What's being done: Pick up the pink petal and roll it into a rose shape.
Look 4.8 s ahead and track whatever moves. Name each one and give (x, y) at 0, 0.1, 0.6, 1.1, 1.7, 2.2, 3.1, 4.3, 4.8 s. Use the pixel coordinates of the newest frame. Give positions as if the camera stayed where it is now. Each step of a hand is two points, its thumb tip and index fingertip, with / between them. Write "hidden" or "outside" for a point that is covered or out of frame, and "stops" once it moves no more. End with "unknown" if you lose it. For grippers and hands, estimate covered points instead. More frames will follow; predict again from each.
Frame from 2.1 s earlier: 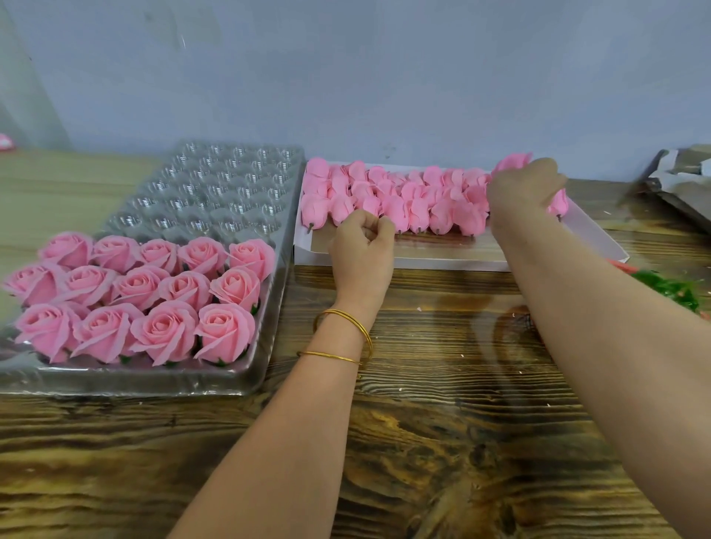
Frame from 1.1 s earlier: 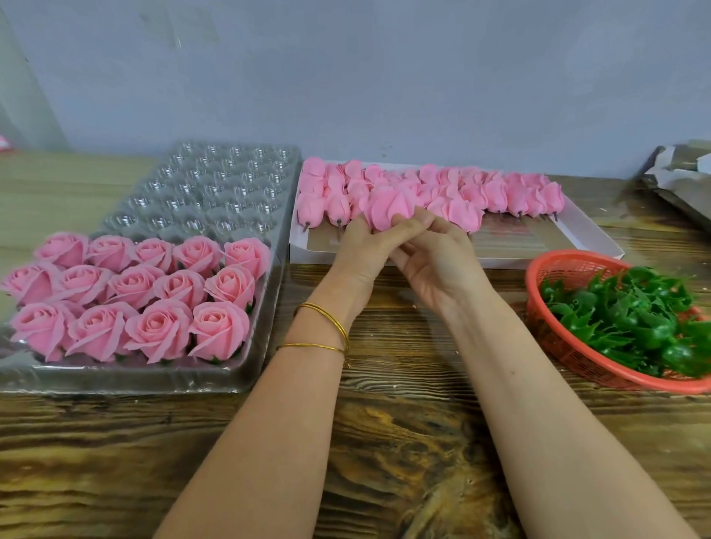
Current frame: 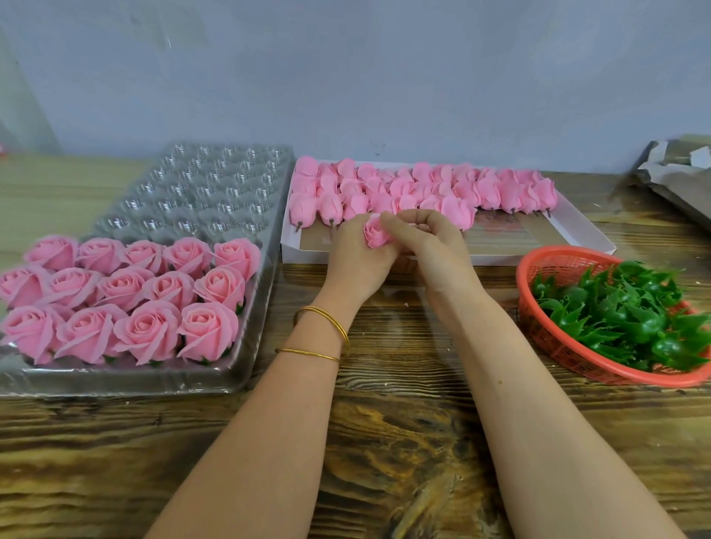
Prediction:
pink rose bud: (377, 231) (370, 227) (369, 222) stops
left hand: (405, 231)/(403, 245) (400, 221)/(388, 240) (402, 219)/(399, 216) (401, 220)/(400, 222) (404, 224)/(401, 228) (402, 218)/(404, 227) (403, 214)/(406, 228) (393, 207)/(395, 230) (408, 205)/(408, 220)
right hand: (382, 219)/(389, 221) (394, 229)/(391, 220) (368, 255)/(387, 212) (373, 261)/(373, 225) (369, 257)/(379, 215) (369, 259)/(383, 222) (373, 258)/(383, 221) (391, 234)/(387, 225) (368, 259)/(369, 237)

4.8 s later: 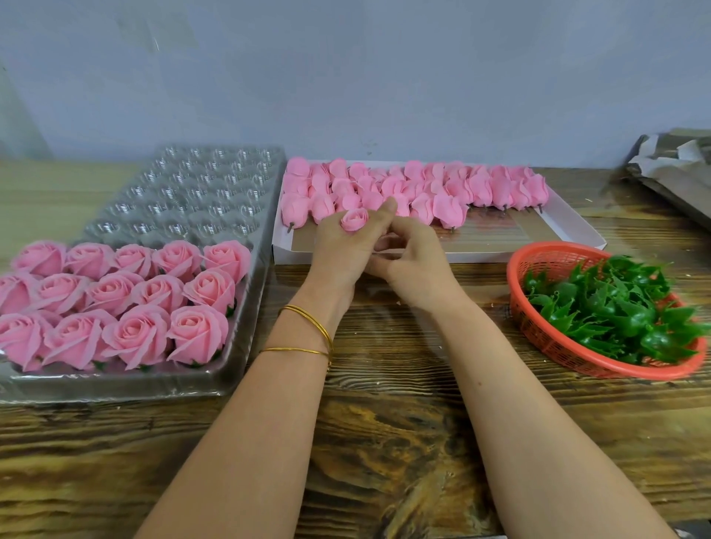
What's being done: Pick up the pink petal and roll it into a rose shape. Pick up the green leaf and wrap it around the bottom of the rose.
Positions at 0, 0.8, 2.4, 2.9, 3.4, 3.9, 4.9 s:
green plastic leaf base: hidden hidden hidden hidden (529, 257) (417, 216) (390, 228)
left hand: (397, 203)/(398, 219) (393, 202)/(396, 226) (390, 201)/(397, 242) (391, 201)/(395, 241) (392, 202)/(394, 243) (387, 205)/(396, 238) (361, 201)/(369, 234)

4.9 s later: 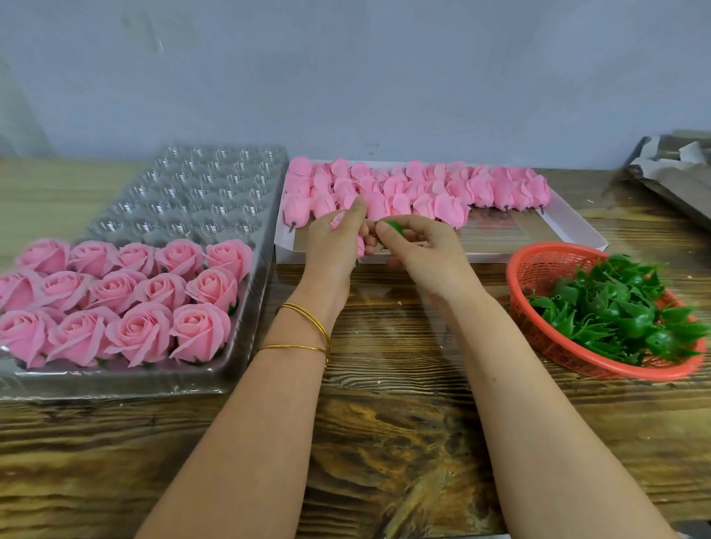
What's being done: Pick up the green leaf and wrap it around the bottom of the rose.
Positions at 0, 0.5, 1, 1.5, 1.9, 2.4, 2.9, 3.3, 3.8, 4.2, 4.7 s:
pink rose bud: (348, 231) (343, 234) (354, 233) (353, 233) (357, 233) stops
green plastic leaf base: (391, 228) (387, 246) (369, 252) (367, 249) (369, 246) (372, 245) (374, 245) (371, 244) (368, 239) (366, 242) (365, 247)
left hand: (362, 201)/(371, 233) (335, 190)/(347, 222) (349, 186)/(364, 224) (348, 187)/(364, 224) (352, 187)/(366, 226) (358, 188)/(374, 231) (367, 190)/(378, 234) (361, 185)/(379, 230) (365, 187)/(394, 213) (362, 188)/(374, 230) (365, 188)/(397, 207)
right hand: (377, 226)/(373, 222) (382, 257)/(386, 225) (370, 271)/(369, 227) (369, 268)/(366, 226) (359, 263)/(371, 233) (358, 265)/(370, 232) (359, 267)/(367, 241) (378, 248)/(366, 232) (369, 249)/(365, 228) (371, 240)/(363, 231) (368, 250)/(359, 233)

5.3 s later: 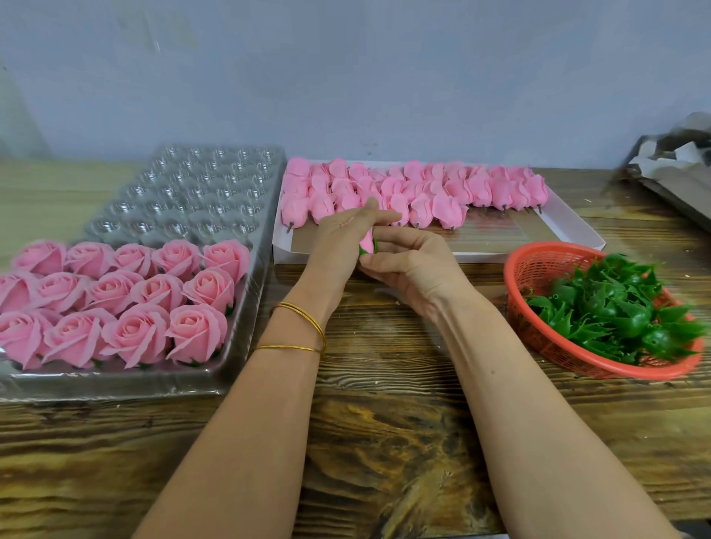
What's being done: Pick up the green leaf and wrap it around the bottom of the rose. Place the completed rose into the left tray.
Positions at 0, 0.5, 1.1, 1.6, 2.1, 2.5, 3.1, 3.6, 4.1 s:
pink rose bud: (364, 237) (369, 237) (376, 219) (362, 225) (358, 227) (354, 222) (376, 239) (371, 233) (367, 227)
left hand: (377, 197)/(402, 216) (395, 210)/(410, 222) (410, 233)/(408, 227) (404, 236)/(404, 226) (392, 225)/(396, 227) (383, 210)/(389, 223) (395, 236)/(408, 244) (392, 228)/(399, 242) (370, 226)/(379, 243)
right hand: (360, 266)/(359, 236) (355, 268)/(355, 244) (373, 251)/(379, 228) (366, 266)/(395, 223) (365, 260)/(397, 205) (386, 228)/(389, 207) (373, 220)/(369, 228) (361, 224)/(360, 208) (354, 233)/(349, 243)

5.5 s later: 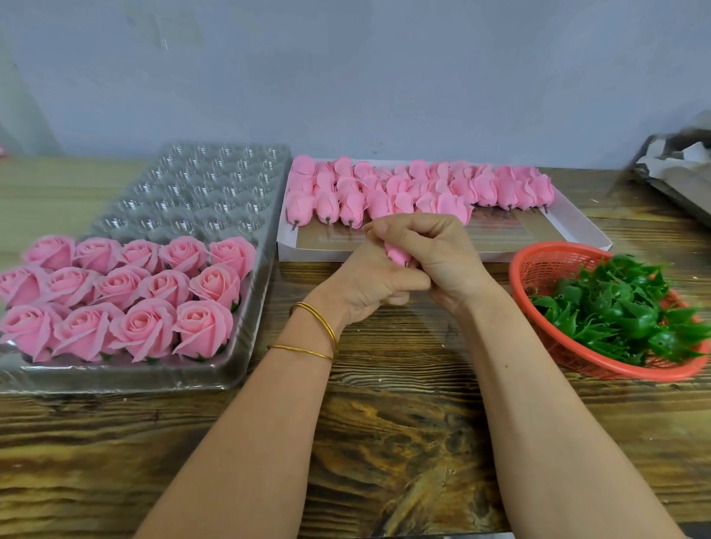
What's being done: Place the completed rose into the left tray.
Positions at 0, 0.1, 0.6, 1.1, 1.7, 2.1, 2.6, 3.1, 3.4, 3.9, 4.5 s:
pink rose bud: (397, 251) (396, 250) (391, 233) (383, 233) (383, 234) (386, 237) (390, 238) (386, 226) (385, 225) (402, 247) (398, 233)
left hand: (416, 288)/(422, 263) (414, 288)/(416, 264) (414, 276)/(417, 259) (416, 265)/(418, 252) (402, 251)/(404, 245) (405, 249)/(409, 227) (397, 229)/(409, 234) (391, 239)/(398, 233) (392, 237)/(401, 235) (423, 270)/(422, 254) (404, 237)/(415, 238)
right hand: (379, 227)/(371, 228) (375, 229)/(367, 228) (370, 238)/(355, 213) (389, 215)/(365, 212) (395, 213)/(396, 212) (389, 215)/(377, 218) (372, 228)/(373, 226) (367, 236)/(369, 210) (369, 242)/(368, 210) (390, 199)/(385, 220) (364, 218)/(354, 220)

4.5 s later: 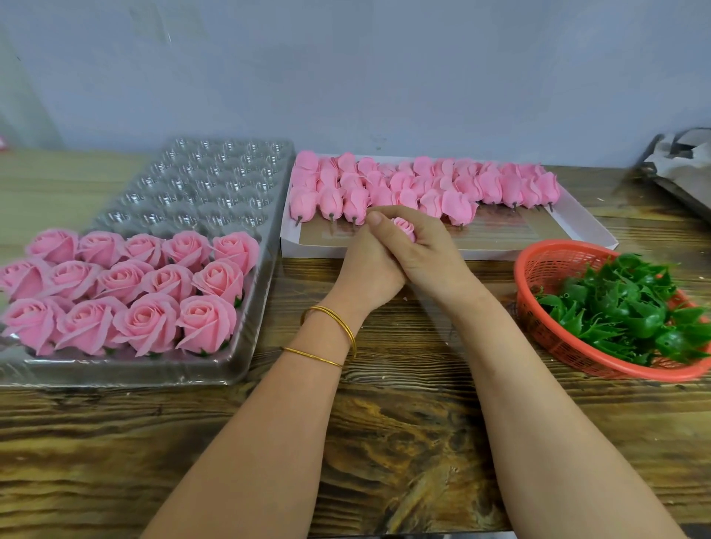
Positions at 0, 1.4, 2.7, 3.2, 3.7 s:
pink rose bud: (402, 230) (402, 227) (404, 243) (401, 229) (358, 211)
left hand: (409, 234)/(419, 235) (401, 224)/(411, 234) (436, 260)/(438, 231) (426, 255)/(428, 251) (394, 213)/(395, 214)
right hand: (368, 214)/(359, 216) (374, 203)/(372, 226) (391, 220)/(381, 216) (379, 241)/(375, 217) (392, 248)/(390, 205)

